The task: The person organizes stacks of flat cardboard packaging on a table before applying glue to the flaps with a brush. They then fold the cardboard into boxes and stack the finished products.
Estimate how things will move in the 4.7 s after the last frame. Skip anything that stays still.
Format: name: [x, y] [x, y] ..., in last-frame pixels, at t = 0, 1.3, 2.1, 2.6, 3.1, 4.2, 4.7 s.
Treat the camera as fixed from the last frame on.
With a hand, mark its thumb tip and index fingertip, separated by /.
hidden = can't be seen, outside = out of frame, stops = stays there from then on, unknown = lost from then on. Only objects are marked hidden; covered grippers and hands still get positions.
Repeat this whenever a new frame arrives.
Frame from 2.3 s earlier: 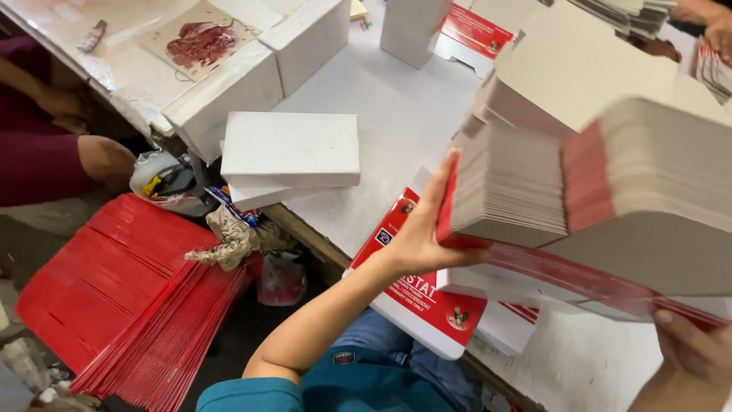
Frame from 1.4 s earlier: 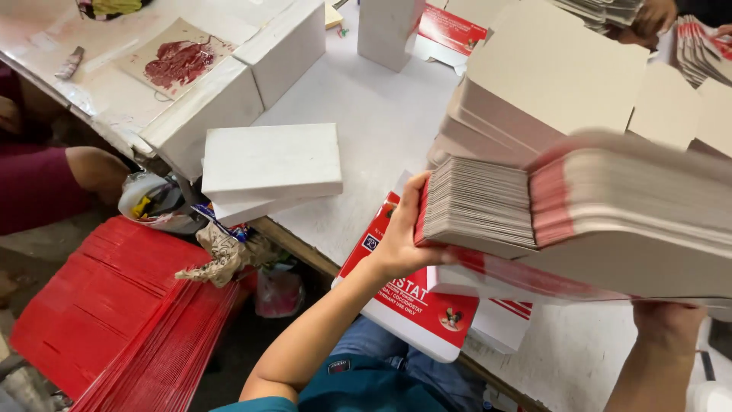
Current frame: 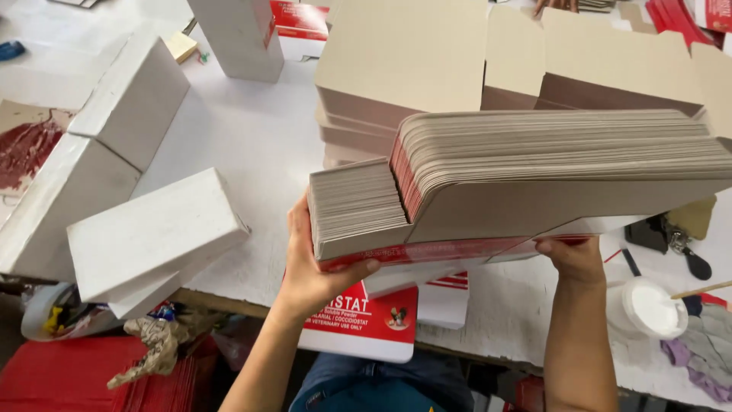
thick stack of folded red and white cartons: [503, 195] [572, 182] outside outside outside outside hidden
left hand: [377, 267]/[315, 191] [468, 158]/[433, 132] outside outside outside outside outside
right hand: [539, 248]/[547, 224] [692, 230]/[675, 194] outside outside/[651, 0] outside outside [681, 2]/[656, 17]

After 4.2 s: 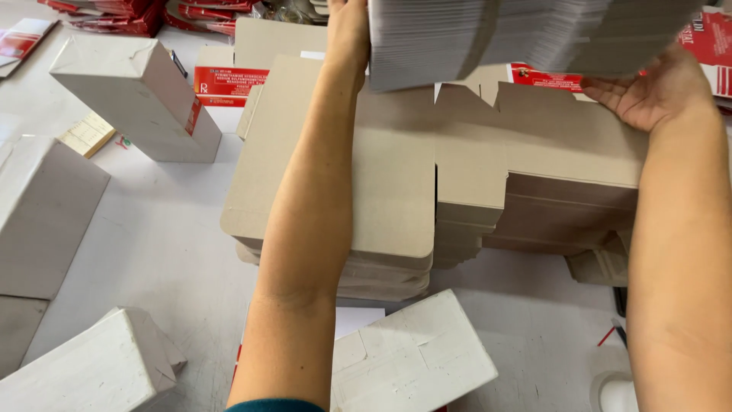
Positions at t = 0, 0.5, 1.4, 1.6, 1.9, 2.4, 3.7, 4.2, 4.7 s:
small stack of red PYRISTAT cartons: [352, 320] [352, 320] [352, 320] [352, 320] [352, 320] [352, 320] [352, 320] [352, 320] outside
white rectangular block: [406, 355] [406, 355] [406, 355] [406, 355] [406, 355] [406, 355] [406, 355] [406, 355] [406, 340]
left hand: outside [296, 18]/[320, 27] [393, 67]/[391, 52] [392, 54]/[373, 14] [354, 31]/[317, 20] [351, 33]/[315, 21] [404, 59]/[387, 31] [272, 339]/[235, 281] outside/[260, 390]
right hand: [665, 35]/[623, 48] [627, 53]/[604, 65] [620, 63]/[600, 70] [621, 62]/[599, 71] [622, 70]/[609, 71] [623, 65]/[616, 66] [571, 69]/[611, 19] [530, 315]/[545, 255] outside/[376, 318]

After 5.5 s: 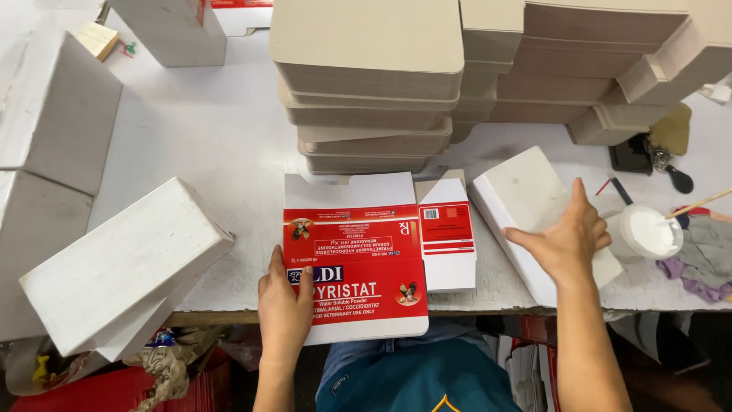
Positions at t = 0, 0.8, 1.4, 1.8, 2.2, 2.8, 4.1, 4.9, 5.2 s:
small stack of red PYRISTAT cartons: [366, 257] [340, 306] [377, 294] [390, 219] [383, 261] [354, 259] [68, 128] [164, 101] [172, 107]
left hand: [308, 270]/[276, 248] [283, 334]/[263, 321] [296, 344]/[288, 302] [307, 285]/[281, 255] [302, 295]/[256, 243] [263, 285]/[270, 263] [2, 181]/[9, 163] [119, 126]/[131, 121] [124, 128]/[136, 136]
right hand: [505, 238]/[583, 183] [426, 251]/[436, 208] [513, 258]/[479, 214] [479, 260]/[496, 216] [458, 257]/[491, 180] [460, 219]/[473, 164] [362, 134]/[366, 87] [411, 176]/[407, 151] [419, 177]/[416, 153]

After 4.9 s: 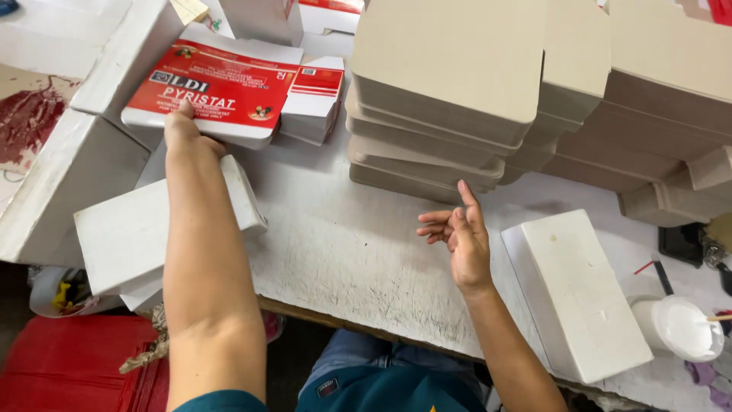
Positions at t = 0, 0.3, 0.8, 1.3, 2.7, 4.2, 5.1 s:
small stack of red PYRISTAT cartons: [234, 89] [238, 95] [237, 105] [230, 94] stops
white rectangular block: [160, 227] [160, 227] [160, 227] [160, 227] [160, 227] [189, 210] [302, 71]
left hand: [184, 103]/[195, 100] [187, 104]/[195, 113] [178, 104]/[189, 102] [198, 169]/[179, 154] [160, 82]/[66, 4] [195, 274]/[191, 179] [303, 119]/[305, 55]
right hand: [460, 210]/[459, 182] [468, 213]/[467, 186] [449, 224]/[449, 199] outside outside [343, 220]/[356, 185] [344, 228]/[348, 197]

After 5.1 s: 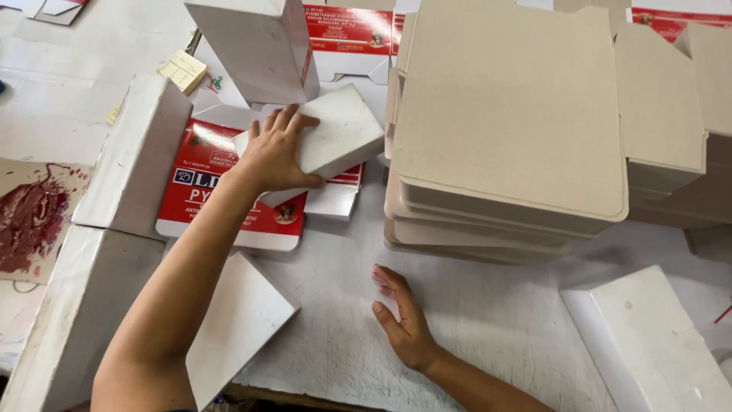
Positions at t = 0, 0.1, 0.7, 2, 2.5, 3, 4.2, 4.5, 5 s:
white rectangular block: [646, 341] [646, 341] [646, 341] [503, 359] [396, 140] outside [333, 43] [329, 49] [319, 66]
white rectangular block: [315, 140] [313, 144] [297, 152] stops
white rectangular block: [229, 326] [229, 326] [227, 349] [245, 318] stops
left hand: [320, 189]/[315, 121] [325, 191]/[302, 116] [259, 396]/[261, 286] [455, 411]/[455, 331] unknown
right hand: [375, 306]/[376, 269] [376, 306]/[376, 268] [536, 323]/[547, 290] outside/[512, 336] unknown

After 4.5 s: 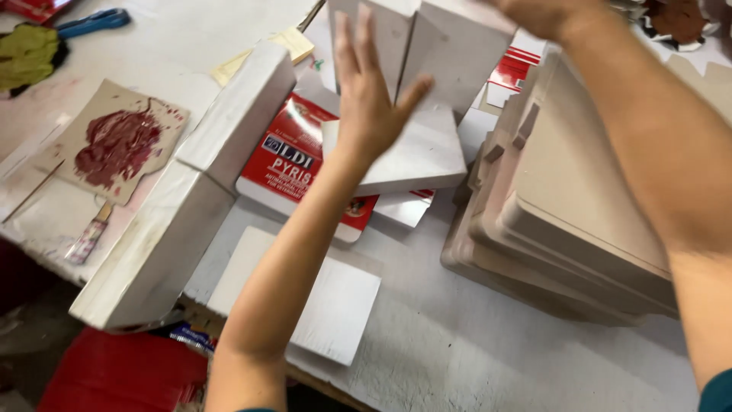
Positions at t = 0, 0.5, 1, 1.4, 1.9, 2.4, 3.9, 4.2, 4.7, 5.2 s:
white rectangular block: [300, 294] [300, 294] [291, 252] [260, 194] [255, 174] [255, 174] [255, 174] [255, 174] [255, 174] hidden
single red PYRISTAT carton blank: hidden hidden hidden hidden outside [632, 318] outside outside outside outside
left hand: [430, 78]/[347, 11] [306, 311]/[263, 262] [253, 293]/[204, 260] [245, 214]/[192, 194] [286, 313]/[267, 297] [486, 350]/[505, 322] outside/[514, 368] outside outside outside

